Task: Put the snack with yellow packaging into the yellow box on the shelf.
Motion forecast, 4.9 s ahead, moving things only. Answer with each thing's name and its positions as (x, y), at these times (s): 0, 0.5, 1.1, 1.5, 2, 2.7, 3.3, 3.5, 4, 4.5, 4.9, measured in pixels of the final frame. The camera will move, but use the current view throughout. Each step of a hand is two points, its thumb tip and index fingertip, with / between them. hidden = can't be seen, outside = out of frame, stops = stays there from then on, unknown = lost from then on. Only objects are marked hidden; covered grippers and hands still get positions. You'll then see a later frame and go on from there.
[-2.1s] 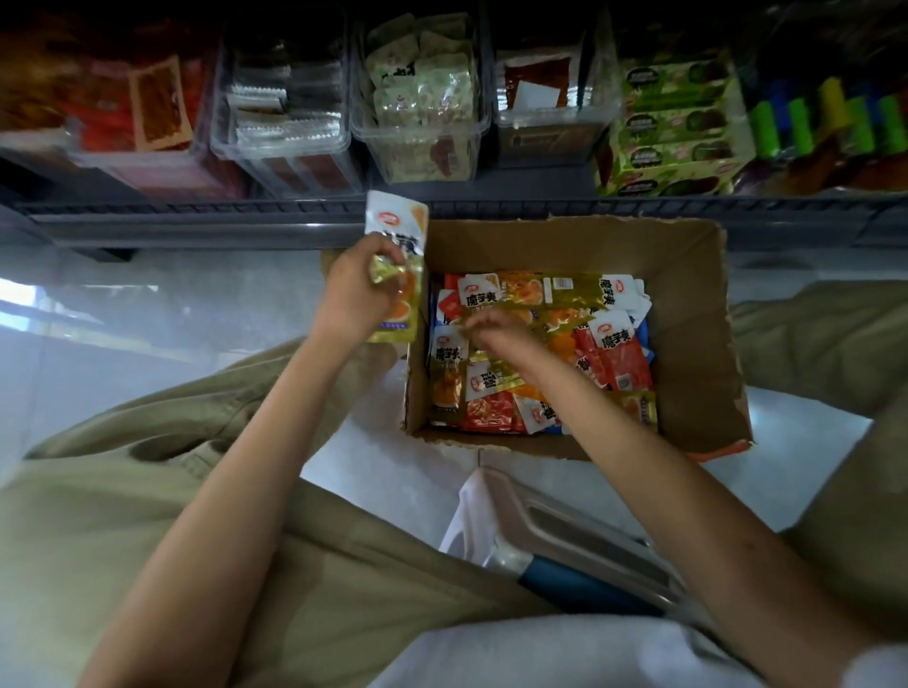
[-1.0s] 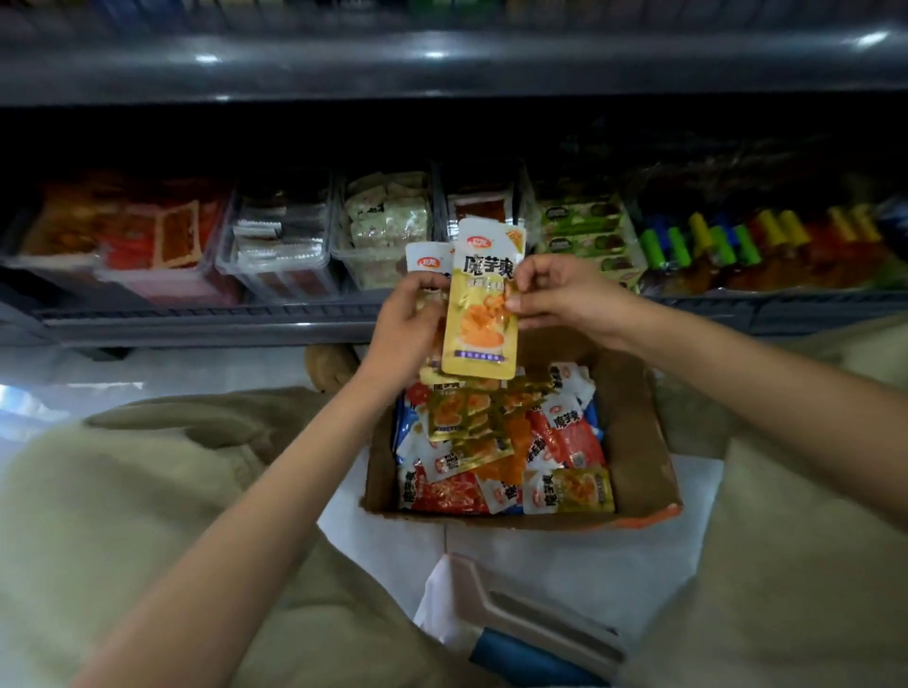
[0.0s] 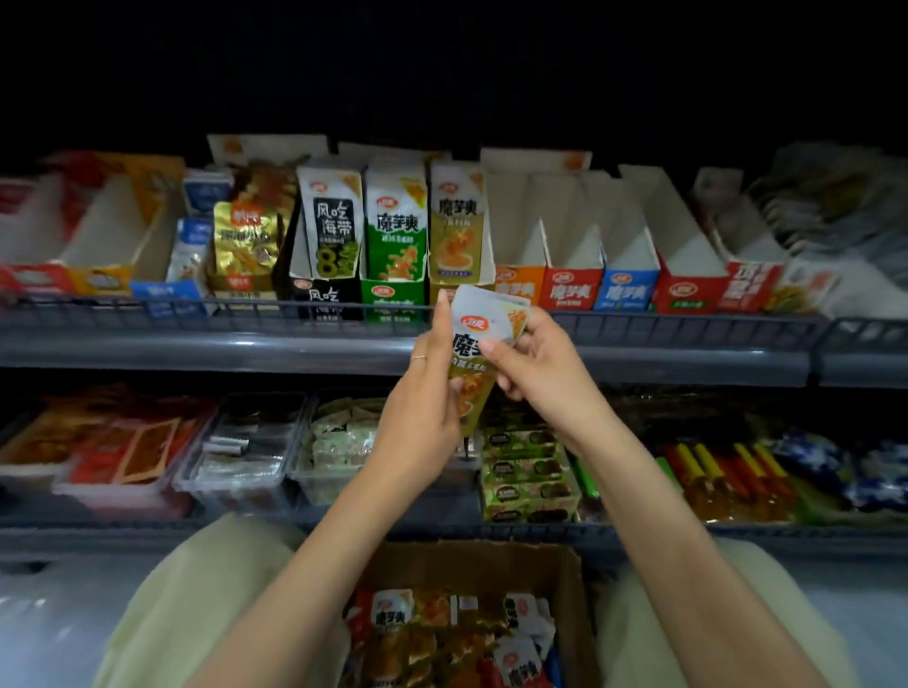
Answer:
yellow snack packet: (478, 355) (493, 188) (458, 212) (450, 217) (454, 219) (458, 217) (456, 215) (456, 214) (455, 221) stops
yellow snack packet: hidden hidden hidden hidden hidden hidden hidden hidden hidden (396, 680) (390, 663)
left hand: (464, 368)/(438, 285) (439, 285)/(406, 206) (450, 288)/(437, 285) (450, 288)/(437, 283) (452, 288)/(439, 284) (449, 288)/(439, 283) (448, 289)/(436, 285) (446, 289)/(440, 277) (433, 402)/(439, 396) (345, 656)/(363, 642) (314, 637)/(332, 628)
right hand: (478, 337)/(483, 306) (522, 168)/(523, 159) (463, 193)/(470, 175) (449, 226)/(451, 154) (476, 220)/(466, 160) (481, 244)/(439, 229) (471, 271)/(449, 256) (476, 257)/(436, 232) (456, 310)/(435, 309) (505, 663)/(494, 673) outside/(418, 677)

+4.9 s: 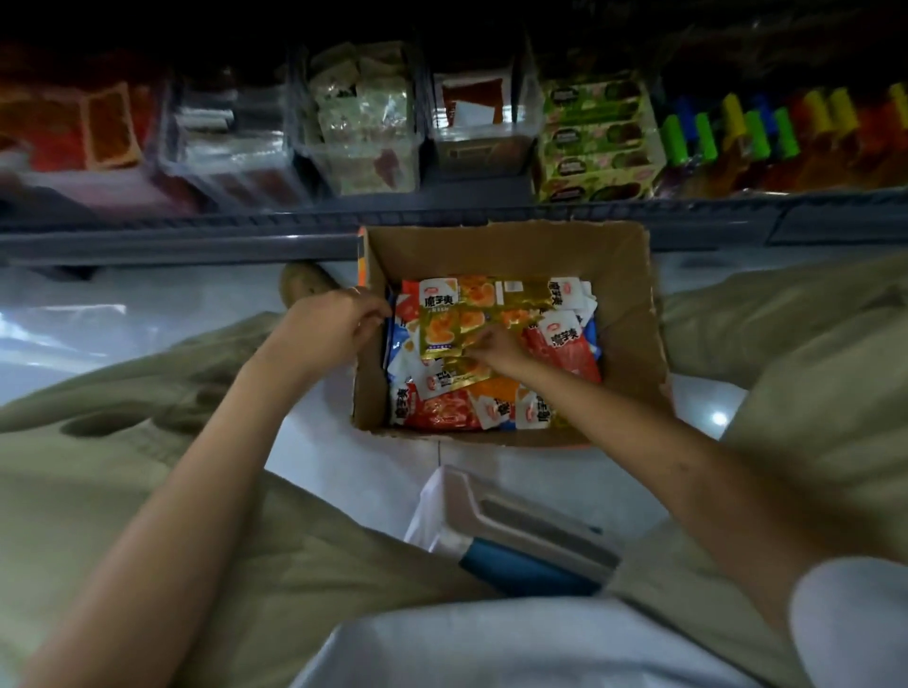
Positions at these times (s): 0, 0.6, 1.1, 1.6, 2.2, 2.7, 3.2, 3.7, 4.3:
yellow snack packet: (451, 331) (409, 304) (358, 290) (356, 290) (393, 304) (409, 64) hidden hidden outside
yellow snack packet: hidden hidden (439, 356) (456, 343) (490, 289) (445, 149) outside outside hidden
left hand: (378, 308)/(393, 302) (393, 335)/(404, 317) (362, 302)/(365, 289) (358, 298)/(366, 287) (398, 303)/(416, 292) (447, 146)/(452, 154) unknown
right hand: (469, 354)/(473, 343) (418, 345)/(408, 343) (442, 358)/(440, 367) (494, 371)/(459, 347) (500, 313)/(511, 316) (459, 238)/(469, 196) outside unknown

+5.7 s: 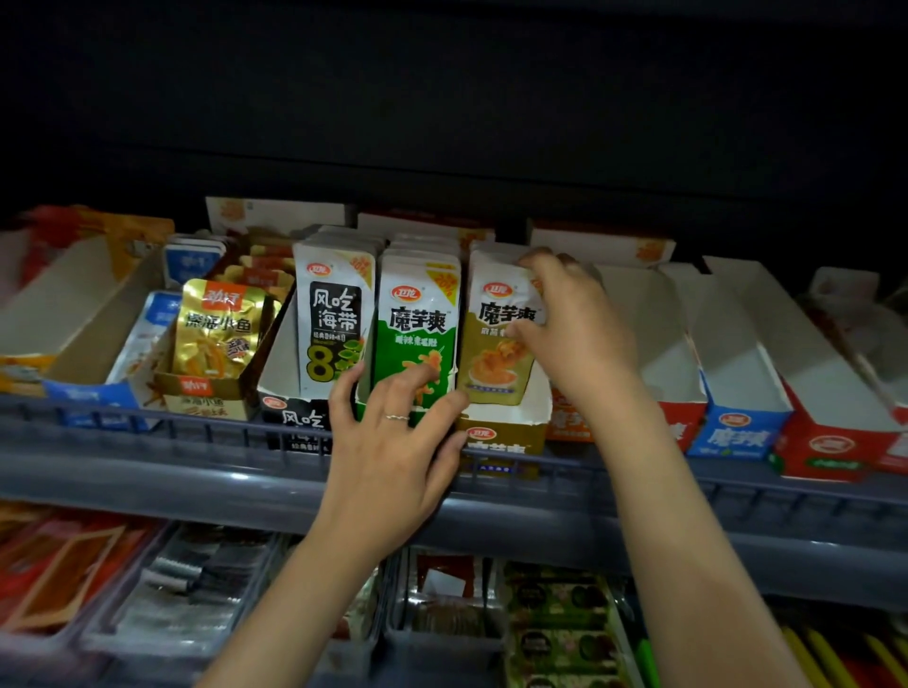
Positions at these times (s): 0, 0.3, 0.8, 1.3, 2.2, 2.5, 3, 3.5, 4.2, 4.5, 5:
left hand: (456, 418)/(454, 389) (454, 420)/(452, 397) (457, 420)/(452, 405) (462, 440)/(463, 394) outside outside outside outside outside outside outside
right hand: (506, 318)/(517, 258) (507, 310)/(543, 240) (513, 317)/(503, 305) (500, 298)/(498, 303) outside outside outside outside outside outside outside

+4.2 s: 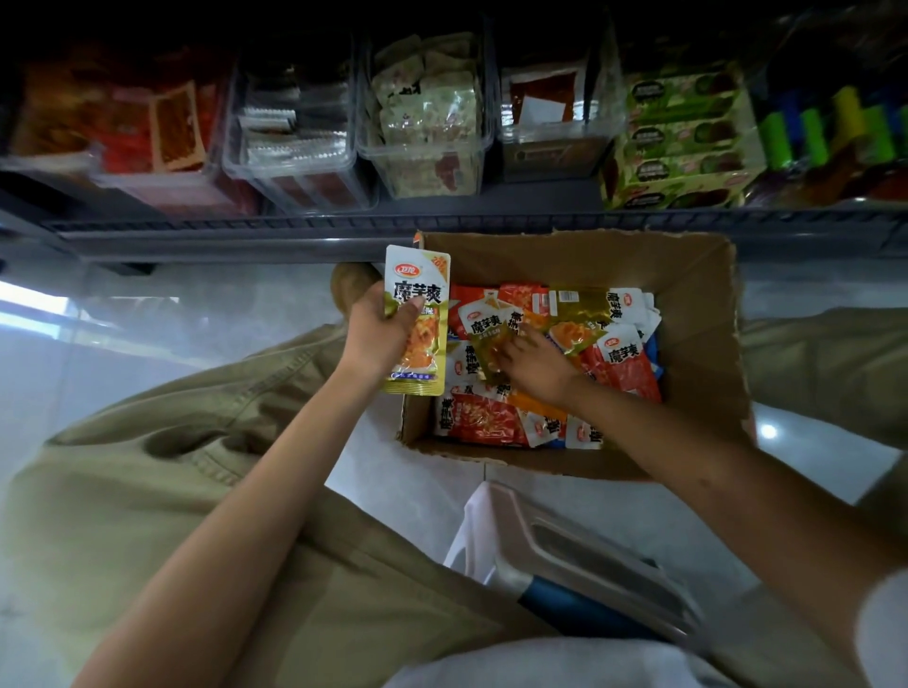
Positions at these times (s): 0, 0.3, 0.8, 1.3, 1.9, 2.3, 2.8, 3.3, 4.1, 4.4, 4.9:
yellow snack packet: (417, 321) (419, 336) (510, 249) hidden hidden hidden hidden hidden hidden hidden hidden
yellow snack packet: (492, 335) (522, 328) (540, 293) outside outside hidden outside outside outside outside outside
left hand: (419, 294)/(419, 290) (425, 313)/(420, 309) (523, 246)/(521, 217) outside unknown
right hand: (533, 385)/(516, 374) (540, 332)/(543, 330) (570, 360)/(567, 354) (789, 79)/(743, 41) unknown

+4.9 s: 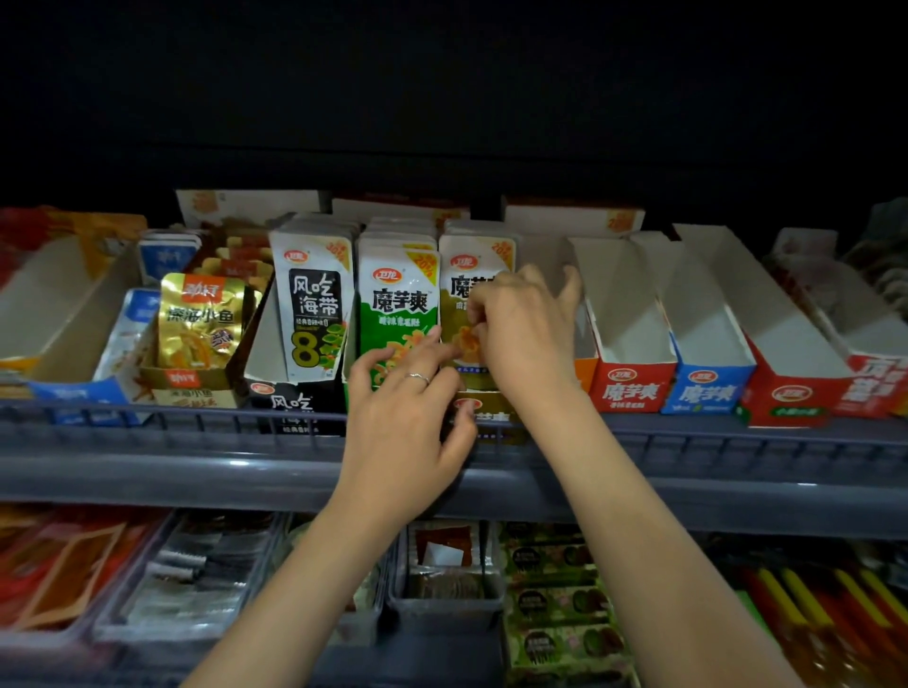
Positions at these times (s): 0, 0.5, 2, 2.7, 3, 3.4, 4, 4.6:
yellow snack packet: (472, 305) (471, 322) hidden hidden hidden hidden hidden (484, 347)
yellow snack packet: hidden hidden hidden outside outside outside outside (516, 682)
left hand: (467, 397)/(452, 398) (449, 418)/(457, 381) outside outside outside outside outside (494, 609)/(457, 499)
right hand: (487, 313)/(475, 314) (488, 304)/(473, 301) outside outside outside outside outside (530, 623)/(510, 589)

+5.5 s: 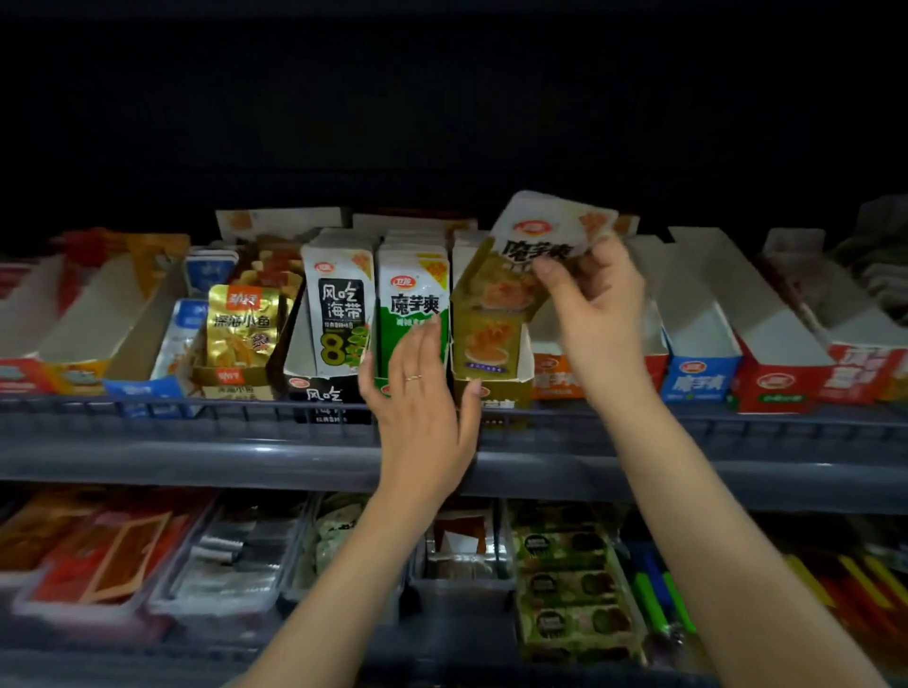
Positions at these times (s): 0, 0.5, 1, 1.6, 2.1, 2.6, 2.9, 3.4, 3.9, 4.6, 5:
yellow snack packet: (529, 258) (520, 261) (487, 315) (484, 311) (482, 310) (490, 320) (492, 334) hidden hidden hidden hidden
left hand: (468, 372)/(435, 327) (463, 387)/(459, 381) (464, 385)/(458, 379) (464, 385)/(460, 378) (465, 384)/(459, 382) (447, 417)/(453, 383) (482, 616)/(478, 605) outside outside outside outside
right hand: (533, 257)/(545, 226) (533, 245)/(540, 235) (479, 315)/(509, 249) (488, 305)/(514, 237) (497, 312)/(498, 232) (515, 320)/(523, 263) (543, 578)/(532, 571) outside outside outside outside

